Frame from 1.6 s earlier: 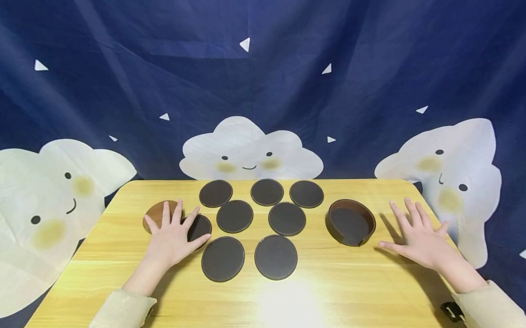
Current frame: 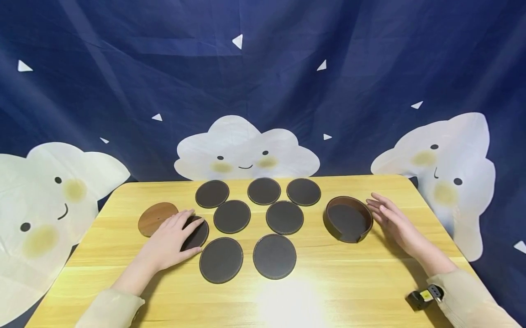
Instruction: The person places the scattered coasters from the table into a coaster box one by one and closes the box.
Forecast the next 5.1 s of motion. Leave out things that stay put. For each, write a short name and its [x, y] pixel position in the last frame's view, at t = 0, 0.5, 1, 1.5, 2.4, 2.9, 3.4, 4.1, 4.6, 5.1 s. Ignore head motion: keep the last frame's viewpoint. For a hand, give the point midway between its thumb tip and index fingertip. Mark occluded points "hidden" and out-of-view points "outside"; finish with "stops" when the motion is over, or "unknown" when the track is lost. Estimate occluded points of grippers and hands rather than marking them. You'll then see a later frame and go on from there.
black round coaster: [190, 231] [190, 231] [191, 231] [191, 231] [203, 224] [216, 221] [235, 217] [271, 214] [296, 214] [324, 213]
left hand: [200, 234] [202, 234] [199, 235] [199, 234] [213, 225] [226, 223] [245, 219] [280, 218] [307, 219] [334, 219]
right hand: [375, 201] [370, 205] [364, 211] [364, 214] stops

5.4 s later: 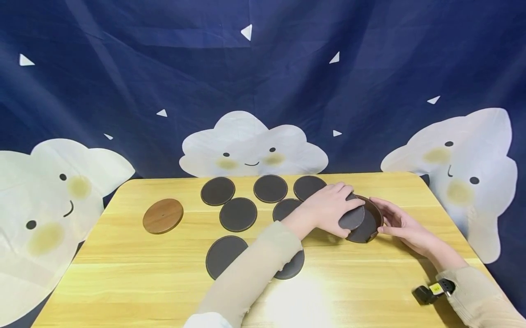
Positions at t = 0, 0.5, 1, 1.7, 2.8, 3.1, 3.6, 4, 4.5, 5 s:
black round coaster: [345, 211] [357, 213] [361, 217] [360, 220] [355, 221] stops
left hand: [356, 218] [368, 221] [370, 224] [369, 226] [333, 213] [307, 203] [273, 194] [249, 194] [232, 190] [231, 187]

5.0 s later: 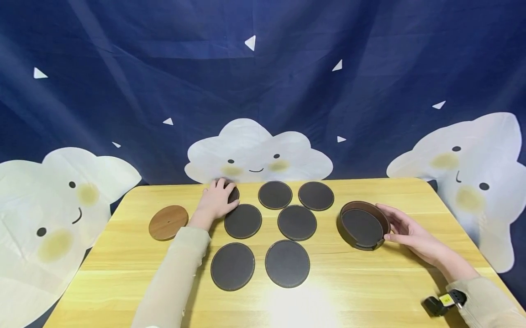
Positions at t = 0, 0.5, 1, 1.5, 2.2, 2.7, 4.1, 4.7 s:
black round coaster: [223, 197] [222, 196] [221, 195] [239, 196] [271, 197] [297, 200] [361, 220] [364, 223]
left hand: [235, 192] [235, 192] [235, 194] [250, 197] [283, 201] [311, 205] [376, 228] [379, 231]

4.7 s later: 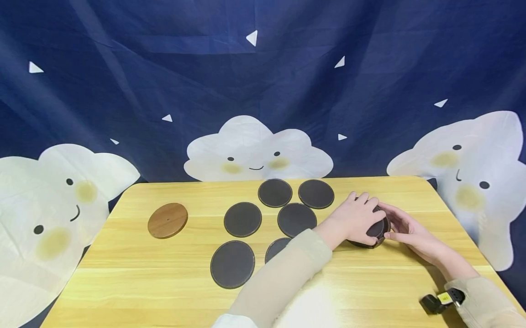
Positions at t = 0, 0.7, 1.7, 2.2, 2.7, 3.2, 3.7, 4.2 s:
left hand: [380, 230] [378, 229] [329, 219] [297, 225] [272, 244] [250, 266] [247, 272] [248, 271]

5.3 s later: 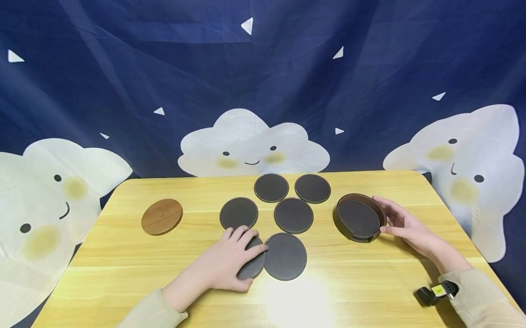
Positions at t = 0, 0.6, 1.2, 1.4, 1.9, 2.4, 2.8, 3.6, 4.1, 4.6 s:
black round coaster: [243, 256] [260, 244] [280, 234] [289, 230] [311, 225] [332, 219] [344, 213] [361, 213] stops
left hand: [258, 265] [274, 253] [294, 242] [303, 239] [325, 234] [346, 227] [358, 222] [374, 224] [375, 224] [377, 227]

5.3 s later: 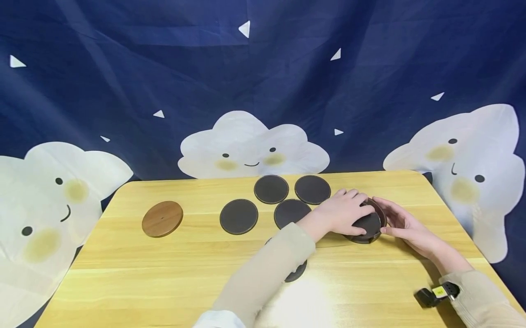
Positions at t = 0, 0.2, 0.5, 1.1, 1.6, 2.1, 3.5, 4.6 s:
left hand: [371, 224] [367, 223] [358, 219] [327, 209] [305, 205] [284, 208] [257, 219] [255, 220]

